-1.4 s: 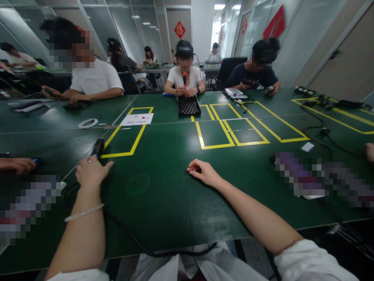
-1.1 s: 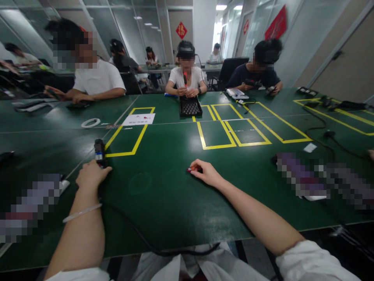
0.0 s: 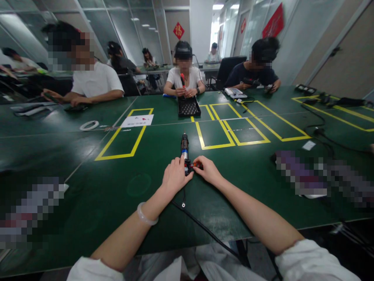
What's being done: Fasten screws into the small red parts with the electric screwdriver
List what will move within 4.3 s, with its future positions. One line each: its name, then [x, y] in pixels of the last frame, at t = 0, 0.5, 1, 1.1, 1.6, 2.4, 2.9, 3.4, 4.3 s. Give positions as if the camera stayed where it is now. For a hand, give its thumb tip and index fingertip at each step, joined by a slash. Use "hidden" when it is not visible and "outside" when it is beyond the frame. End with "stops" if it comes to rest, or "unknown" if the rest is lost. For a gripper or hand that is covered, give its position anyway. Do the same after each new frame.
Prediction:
black and blue corded electric screwdriver: [185, 153] [185, 154] [185, 154] [184, 154] [180, 153] [110, 155] [96, 158] [96, 158] [91, 157]
left hand: [192, 172]/[185, 157] [191, 172]/[185, 157] [188, 173]/[184, 156] [188, 173]/[184, 156] [184, 167]/[178, 155] [118, 164]/[105, 159] [106, 168]/[93, 166] [102, 164]/[92, 165] [189, 169]/[192, 164]
right hand: [195, 168]/[194, 166] [193, 169]/[191, 166] [195, 169]/[190, 168] [195, 169]/[189, 167] [191, 175]/[186, 165] [190, 175]/[185, 171] [190, 175]/[186, 172] stops

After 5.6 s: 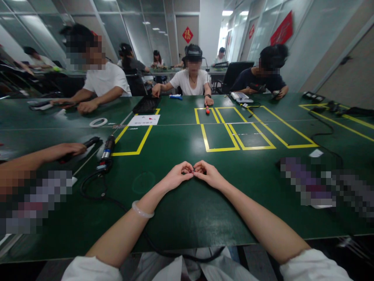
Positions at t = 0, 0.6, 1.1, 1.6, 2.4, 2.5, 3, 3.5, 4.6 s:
black and blue corded electric screwdriver: [106, 155] [106, 155] [109, 151] [125, 151] [194, 156] [194, 157] [192, 156] [191, 157] [109, 152]
left hand: [195, 176]/[193, 172] [128, 154]/[114, 149] [117, 162]/[101, 161] [132, 162]/[120, 158] [193, 178]/[191, 160] [193, 179]/[192, 160] [192, 178]/[190, 159] [191, 174]/[188, 158] [115, 160]/[106, 157]

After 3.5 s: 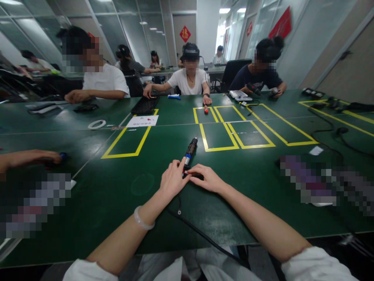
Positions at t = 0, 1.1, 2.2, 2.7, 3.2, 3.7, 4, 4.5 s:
black and blue corded electric screwdriver: [188, 158] [107, 154] [103, 156] stops
left hand: [190, 174]/[187, 158] [114, 162]/[104, 159] [176, 163]/[180, 159] [191, 171]/[195, 167] [191, 175]/[194, 172] [192, 176]/[193, 171] [191, 174]/[192, 172] [169, 157]/[171, 152]
right hand: [191, 179]/[187, 174] [193, 176]/[189, 175] [191, 178]/[188, 171] [191, 177]/[190, 175] [192, 174]/[192, 173] [193, 172]/[194, 173] [192, 175]/[193, 171] [192, 175]/[193, 172]

